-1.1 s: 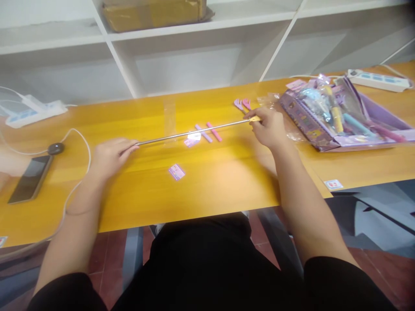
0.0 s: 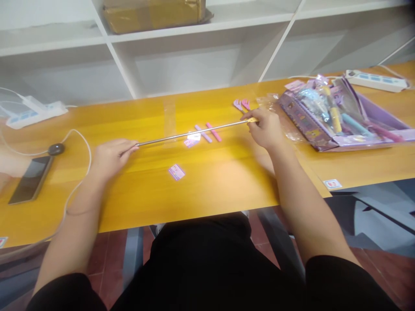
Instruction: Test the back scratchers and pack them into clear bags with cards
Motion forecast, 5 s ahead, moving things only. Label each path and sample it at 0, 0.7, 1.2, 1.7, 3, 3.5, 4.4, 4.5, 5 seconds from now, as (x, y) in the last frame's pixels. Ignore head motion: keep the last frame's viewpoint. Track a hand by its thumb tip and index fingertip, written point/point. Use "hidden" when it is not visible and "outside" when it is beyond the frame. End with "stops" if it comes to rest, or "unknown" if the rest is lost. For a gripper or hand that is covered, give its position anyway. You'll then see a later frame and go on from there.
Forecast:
yellow telescopic back scratcher: (191, 133) (183, 142) (184, 143) (181, 153) (180, 165) stops
left hand: (136, 147)/(139, 146) (146, 152)/(150, 150) (145, 152)/(150, 152) (160, 159)/(163, 157) (175, 169)/(177, 166) (176, 170)/(174, 170) stops
right hand: (248, 122)/(240, 120) (221, 136)/(219, 140) (222, 135)/(219, 137) (206, 148)/(201, 147) (192, 164)/(186, 165) (194, 165)/(189, 166) (186, 171)/(190, 172) stops

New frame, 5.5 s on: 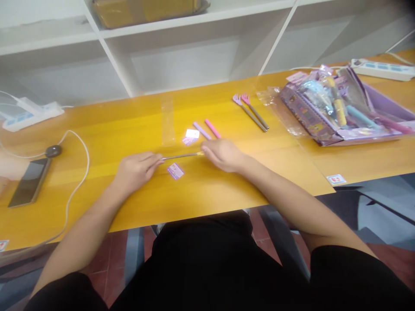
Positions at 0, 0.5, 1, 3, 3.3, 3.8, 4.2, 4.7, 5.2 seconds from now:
yellow telescopic back scratcher: (178, 156) (177, 153) (179, 148) (186, 118) (186, 126) (187, 131) (189, 131) (187, 141) (187, 142)
left hand: (162, 161)/(163, 159) (157, 158)/(159, 155) (158, 154)/(158, 152) (98, 133)/(98, 135) (118, 140)/(119, 137) (128, 145)/(128, 141) (130, 145)/(130, 142) (145, 152)/(147, 148) (148, 154)/(151, 149)
right hand: (199, 149)/(207, 158) (202, 147)/(206, 151) (206, 137)/(212, 147) unknown

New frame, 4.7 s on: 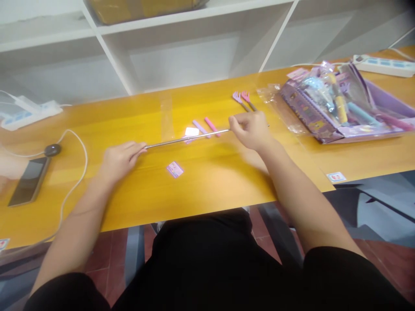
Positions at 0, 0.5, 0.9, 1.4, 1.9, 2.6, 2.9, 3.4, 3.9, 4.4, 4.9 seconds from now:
yellow telescopic back scratcher: (185, 139) (186, 141) (186, 140) (185, 140) (183, 152) (181, 168) (180, 169) (179, 168) (180, 155) (180, 153) (179, 150)
left hand: (143, 150)/(146, 146) (147, 152)/(150, 147) (148, 152)/(150, 147) (147, 152)/(149, 147) (162, 158)/(165, 154) (178, 171)/(182, 167) (178, 171)/(182, 168) (176, 173)/(177, 169) (165, 163)/(161, 167) (161, 160)/(152, 167) (158, 157)/(150, 163)
right hand: (225, 117)/(245, 129) (224, 117)/(241, 131) (225, 118)/(242, 132) (223, 118)/(241, 132) (205, 135)/(219, 146) (181, 163)/(189, 170) (181, 164)/(188, 170) (180, 165)/(187, 169) (195, 146)/(203, 155) (199, 141)/(210, 152) (200, 137)/(211, 148)

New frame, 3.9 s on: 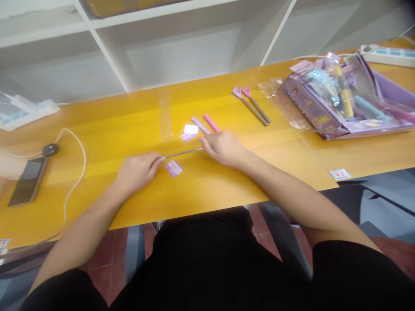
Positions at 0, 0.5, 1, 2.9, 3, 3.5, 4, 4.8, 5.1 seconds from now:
yellow telescopic back scratcher: (180, 154) (179, 152) (178, 149) (200, 117) (199, 118) (196, 120) (185, 132) (185, 140) (182, 151)
left hand: (165, 161)/(160, 165) (160, 158)/(152, 165) (157, 155)/(149, 162) (115, 139)/(107, 148) (116, 140)/(108, 148) (120, 137)/(112, 150) (134, 146)/(129, 153) (146, 150)/(140, 158) (161, 156)/(154, 162)
right hand: (195, 144)/(203, 153) (199, 139)/(210, 150) (200, 135)/(211, 146) (308, 82)/(309, 99) (308, 82)/(309, 99) (282, 87)/(295, 101) (236, 105)/(252, 119) (220, 118)/(235, 132) (201, 135)/(212, 148)

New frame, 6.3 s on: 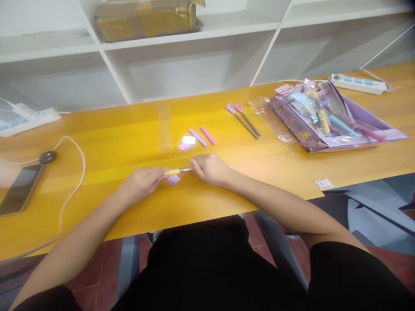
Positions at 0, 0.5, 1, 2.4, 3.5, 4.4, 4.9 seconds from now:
yellow telescopic back scratcher: (180, 171) (167, 150) (167, 131) (191, 148) (202, 155) (200, 159) (199, 158)
clear plastic bag: (165, 129) (165, 129) (163, 130) (148, 144) (141, 153) (141, 156) (141, 159)
left hand: (165, 175)/(167, 174) (156, 161)/(154, 163) (166, 149)/(161, 140) (174, 163)/(173, 154) (175, 167)/(175, 152) (176, 163)/(176, 153) (171, 154)/(175, 151)
right hand: (186, 161)/(196, 170) (263, 115)/(264, 114) (230, 123)/(229, 122) (193, 148)/(193, 151) (194, 153)/(195, 156) (191, 157)/(196, 161) (191, 157)/(193, 160)

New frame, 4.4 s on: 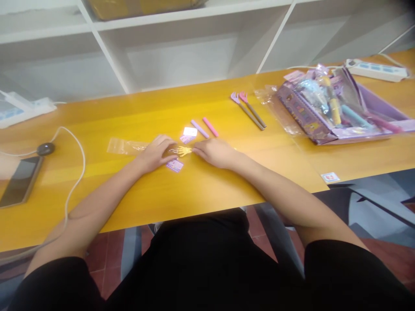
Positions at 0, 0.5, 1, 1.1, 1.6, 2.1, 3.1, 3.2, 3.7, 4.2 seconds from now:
yellow telescopic back scratcher: (201, 151) (200, 151) (195, 152) (195, 152) (189, 155) (182, 147) (166, 148) (166, 150) (156, 158) (156, 158)
clear plastic bag: (140, 149) (140, 152) (137, 155) (137, 154) (142, 156) (137, 152) (140, 148) (140, 148) (150, 155) (150, 154)
left hand: (176, 156)/(177, 146) (171, 146)/(176, 144) (177, 150)/(180, 147) (178, 150)/(181, 148) (177, 151)/(183, 144) (166, 142)/(172, 138) (162, 140)/(167, 137) (164, 143)/(170, 140) (179, 160)/(184, 158) (174, 155)/(174, 157)
right hand: (192, 150)/(197, 154) (191, 150)/(193, 153) (190, 152)/(186, 139) (189, 153)/(186, 139) (186, 156)/(181, 138) (194, 147)/(196, 146) (191, 152)/(184, 151) (189, 156)/(185, 154) (184, 170)/(187, 161) (188, 173)/(184, 173)

